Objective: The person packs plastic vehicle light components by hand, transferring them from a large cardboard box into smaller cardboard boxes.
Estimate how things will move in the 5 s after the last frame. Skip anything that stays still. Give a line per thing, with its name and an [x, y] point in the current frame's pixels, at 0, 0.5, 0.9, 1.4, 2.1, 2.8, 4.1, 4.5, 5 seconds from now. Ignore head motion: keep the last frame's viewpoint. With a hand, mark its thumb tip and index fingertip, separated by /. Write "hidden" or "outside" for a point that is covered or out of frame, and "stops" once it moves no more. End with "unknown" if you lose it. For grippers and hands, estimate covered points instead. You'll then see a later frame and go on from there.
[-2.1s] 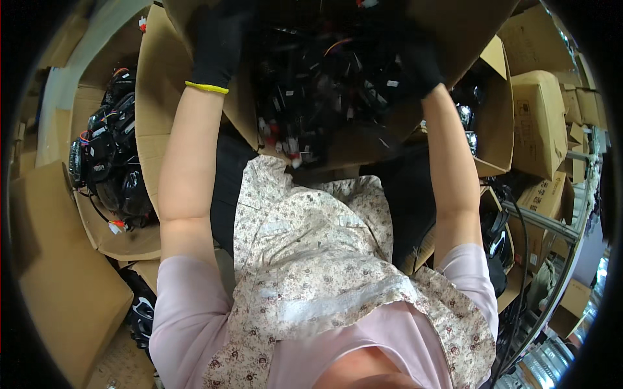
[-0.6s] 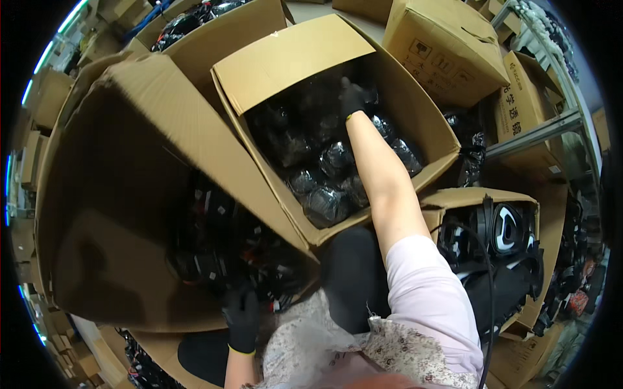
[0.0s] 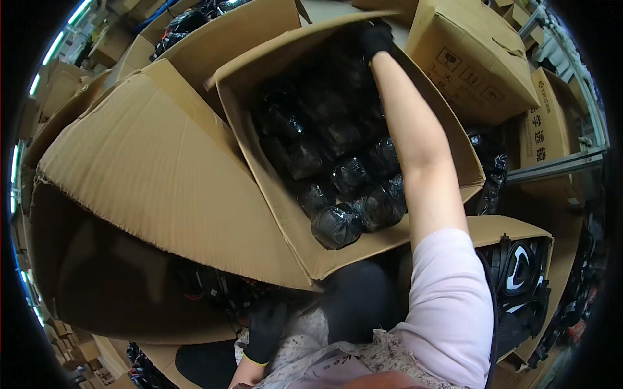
large cardboard box of wired parts: [175, 233] [166, 199] stops
cardboard box of wrapped lenses: [341, 146] [368, 154] [385, 140] [366, 150] stops
stack of film-wrapped lens covers: hidden hidden [397, 59] [388, 62] [380, 61] [350, 64] outside outside outside
left hand: [291, 306]/[288, 297] [406, 260]/[410, 241] [386, 62]/[367, 49] [373, 33]/[362, 26] [365, 40]/[359, 32] [369, 47]/[366, 37] outside outside outside/[365, 362]
right hand: [374, 13]/[376, 9] [359, 23]/[365, 4] [368, 37]/[363, 22] [403, 58]/[392, 65] [406, 36]/[394, 39] [401, 32]/[389, 31] [363, 371]/[352, 359] outside outside

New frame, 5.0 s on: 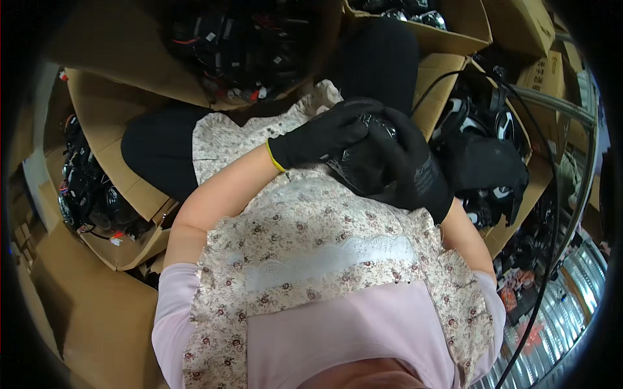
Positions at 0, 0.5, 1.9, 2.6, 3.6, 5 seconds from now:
film-wrapped clear lens cover: hidden [441, 125] [292, 31] [285, 50] [293, 61] [285, 34]
black display housing with wires: hidden hidden [213, 36] [263, 21] [291, 52] [285, 31]
left hand: [365, 128]/[379, 105] [373, 154]/[382, 113] [229, 26]/[222, 14] [225, 44]/[233, 38] [267, 77]/[259, 60] [268, 43]/[250, 16]
right hand: [372, 180]/[372, 126] [448, 157]/[435, 108] [324, 37]/[320, 29] [328, 33]/[312, 33] [322, 44]/[314, 29] [305, 52]/[313, 13]

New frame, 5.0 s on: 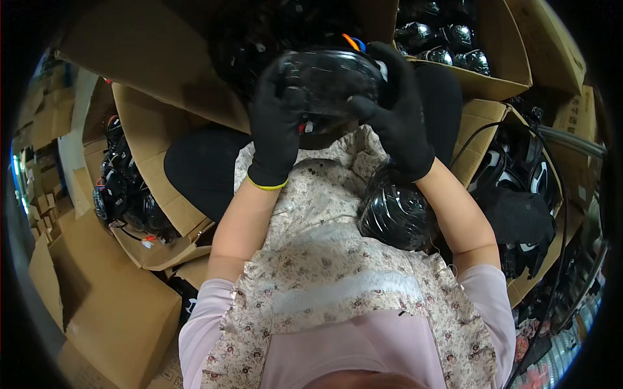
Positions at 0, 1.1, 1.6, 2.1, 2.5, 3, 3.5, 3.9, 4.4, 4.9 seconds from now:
film-wrapped clear lens cover: [329, 83] [334, 169] [307, 189] [106, 318] [65, 182] hidden hidden hidden hidden hidden
black display housing with wires: [329, 80] [329, 157] [301, 174] [99, 283] [68, 187] hidden hidden hidden hidden hidden
film-wrapped clear lens cover: hidden hidden hidden hidden hidden hidden hidden hidden [410, 207] [456, 89]
left hand: [312, 92]/[295, 58] [301, 174]/[299, 133] [279, 183]/[291, 142] [68, 226]/[64, 219] [61, 204]/[55, 195] [81, 146]/[68, 158] [389, 214]/[403, 165] [390, 206]/[406, 177] [380, 218]/[399, 183] [361, 153]/[364, 134]
right hand: [349, 104]/[358, 61] [355, 104]/[340, 62] [339, 134]/[320, 138] [337, 109]/[326, 79] [352, 108]/[341, 103] [360, 96]/[348, 93] [417, 202]/[422, 163] [411, 240]/[412, 213] [414, 246]/[420, 225] [492, 135]/[478, 106]

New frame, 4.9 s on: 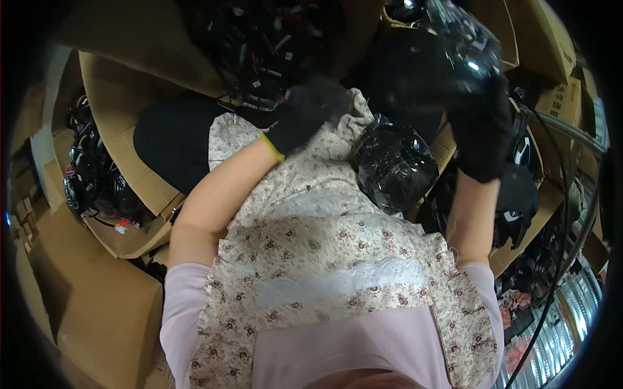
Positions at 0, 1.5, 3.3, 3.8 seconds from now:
film-wrapped clear lens cover: [453, 53] [350, 55] [325, 57] [337, 68]
black display housing with wires: hidden [322, 28] [327, 44] [335, 60]
left hand: [346, 116]/[348, 97] [302, 72]/[296, 36] [249, 51]/[267, 29] [332, 65]/[320, 33]
right hand: [488, 100]/[474, 72] [394, 70]/[386, 66] [361, 71]/[359, 33] [351, 82]/[352, 48]

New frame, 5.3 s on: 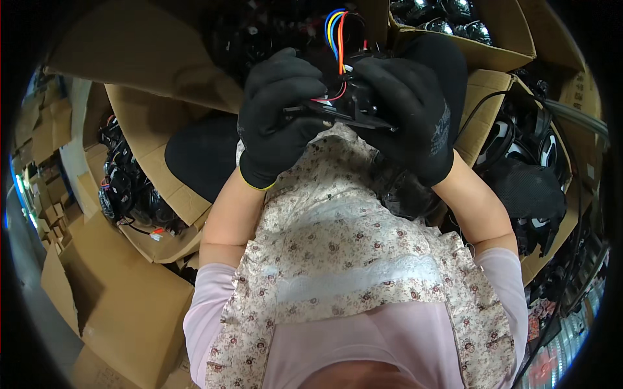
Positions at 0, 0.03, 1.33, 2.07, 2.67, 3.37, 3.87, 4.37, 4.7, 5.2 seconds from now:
film-wrapped clear lens cover: [341, 120] [339, 122] [328, 100] [349, 114] [107, 125] [101, 178] hidden hidden hidden hidden
black display housing with wires: [341, 105] [339, 107] [329, 85] [347, 103] [102, 122] [104, 181] hidden hidden hidden hidden
black display housing with wires: hidden hidden hidden hidden hidden hidden [291, 102] [292, 105] [285, 60] [193, 72]
left hand: [338, 123]/[322, 83] [336, 125]/[319, 85] [338, 114]/[322, 67] [341, 129]/[345, 75] [111, 188]/[106, 167] [107, 173]/[104, 165] [303, 110]/[299, 96] [312, 78]/[313, 68] [285, 55]/[291, 45] [170, 103]/[164, 72]
right hand: [358, 121]/[359, 66] [357, 122]/[358, 66] [375, 104]/[395, 55] [359, 131]/[355, 110] [411, 78]/[410, 45] [457, 115]/[446, 98] [425, 208]/[447, 172] [428, 220]/[458, 189] [435, 219]/[453, 196] [441, 209]/[448, 193]

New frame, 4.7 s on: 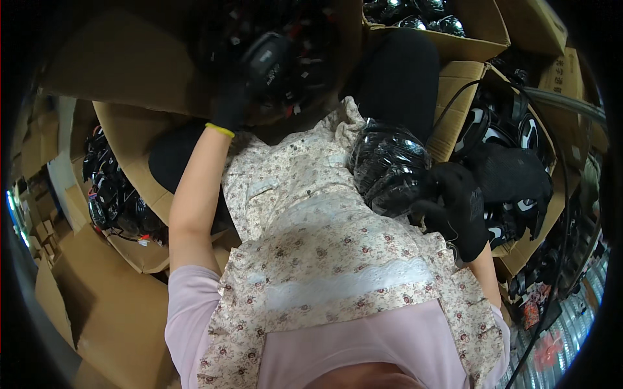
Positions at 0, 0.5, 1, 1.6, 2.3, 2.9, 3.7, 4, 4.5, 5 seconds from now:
film-wrapped clear lens cover: [397, 185] [393, 179] [313, 62] [316, 82] [316, 76] [320, 87] [317, 76] [296, 68] [298, 100] [298, 104]
black display housing with wires: [261, 63] [174, 77] [109, 86] [289, 54] [308, 69] [319, 80] [317, 70] [295, 61] [300, 85] [297, 89]
left hand: [261, 58]/[267, 49] [152, 107]/[147, 78] [78, 134]/[78, 103] [247, 64]/[263, 62] [289, 100]/[276, 71] [314, 99]/[301, 73] [308, 92]/[301, 55] [256, 83]/[241, 42] [302, 105]/[285, 71] [300, 108]/[266, 48]
right hand: [416, 207]/[431, 183] [420, 197]/[426, 180] [369, 52]/[350, 29] [355, 70]/[341, 61] [354, 61]/[356, 35] [339, 91]/[338, 67] [328, 87]/[329, 56] [329, 82]/[341, 36] [314, 113]/[313, 52] [332, 108]/[335, 76]

